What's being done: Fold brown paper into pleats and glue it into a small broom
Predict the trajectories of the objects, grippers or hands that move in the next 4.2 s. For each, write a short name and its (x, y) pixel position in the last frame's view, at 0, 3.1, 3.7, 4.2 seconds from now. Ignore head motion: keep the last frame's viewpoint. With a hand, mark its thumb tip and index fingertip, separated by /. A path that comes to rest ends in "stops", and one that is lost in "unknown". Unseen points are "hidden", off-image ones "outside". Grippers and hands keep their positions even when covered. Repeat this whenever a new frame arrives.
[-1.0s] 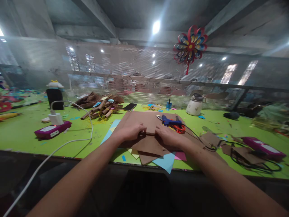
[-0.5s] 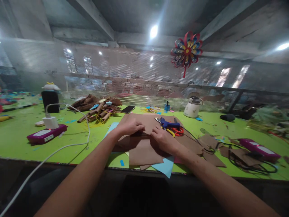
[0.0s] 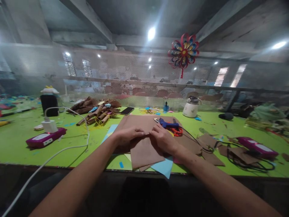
brown paper sheet: (146, 151) (144, 144) (145, 151) (145, 151)
right hand: (154, 135)/(151, 136) (153, 134)/(151, 135) (148, 139)/(148, 140) (148, 139)/(147, 140)

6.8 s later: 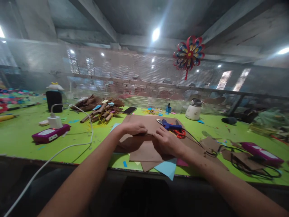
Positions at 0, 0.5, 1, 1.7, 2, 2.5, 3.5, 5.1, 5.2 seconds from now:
brown paper sheet: (145, 148) (147, 151) (152, 150) (154, 148) (152, 149) (152, 151) (154, 148) (149, 144) (149, 148)
right hand: (157, 139)/(155, 139) (155, 137)/(152, 138) (155, 133)/(157, 139) (158, 134)/(162, 136) (159, 137)/(157, 139) (158, 137)/(163, 143) (157, 134)/(163, 139) (158, 137)/(156, 138) (156, 138)/(155, 142)

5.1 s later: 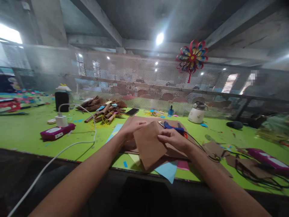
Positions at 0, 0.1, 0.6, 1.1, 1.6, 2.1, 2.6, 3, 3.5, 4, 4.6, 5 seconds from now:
brown paper sheet: (149, 145) (150, 149) (151, 150) (150, 152) (150, 151) (151, 149) (151, 150) (150, 149) (150, 148) (150, 148) (148, 148) (150, 149)
right hand: (159, 138)/(156, 140) (157, 140)/(156, 143) (151, 140)/(153, 144) (154, 142)/(153, 143) (155, 142)/(156, 143) (162, 144)/(161, 145) (161, 145)/(160, 145) (157, 142)/(159, 143) (161, 144)/(160, 145) (161, 141)/(158, 142) (157, 138)/(156, 140) (157, 135)/(159, 141)

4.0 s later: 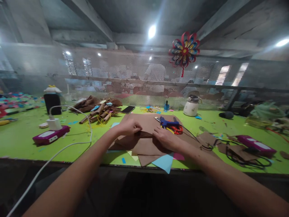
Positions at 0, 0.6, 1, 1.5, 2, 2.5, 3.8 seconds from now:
brown paper sheet: (147, 144) (145, 143) (147, 144) (151, 144) (151, 142) (152, 141) (146, 146)
right hand: (157, 136)/(155, 137) (153, 134)/(153, 135) (153, 131)/(155, 137) (156, 132)/(157, 134) (157, 131)/(159, 135) (160, 127)/(162, 132) (149, 136)/(151, 139)

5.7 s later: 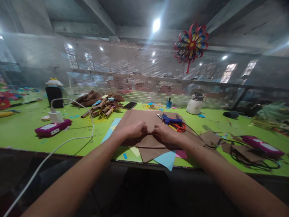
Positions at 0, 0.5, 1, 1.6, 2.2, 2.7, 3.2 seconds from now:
left hand: (144, 134)/(146, 135) (144, 132)/(146, 135) (140, 133)/(145, 134) (144, 133)/(144, 136) (147, 126)/(142, 131) (151, 130)/(144, 134) (153, 131)/(153, 134)
right hand: (155, 134)/(156, 137) (159, 135)/(158, 137) (161, 135)/(159, 137) (160, 136)/(159, 137) (160, 134)/(158, 135) (159, 131)/(157, 133) (158, 128)/(159, 133)

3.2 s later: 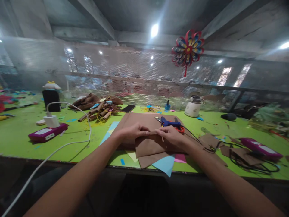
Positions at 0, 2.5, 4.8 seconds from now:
left hand: (151, 135)/(151, 138) (149, 135)/(148, 136) (139, 135)/(143, 135)
right hand: (156, 131)/(157, 137) (149, 136)/(149, 139) (158, 138)/(157, 140)

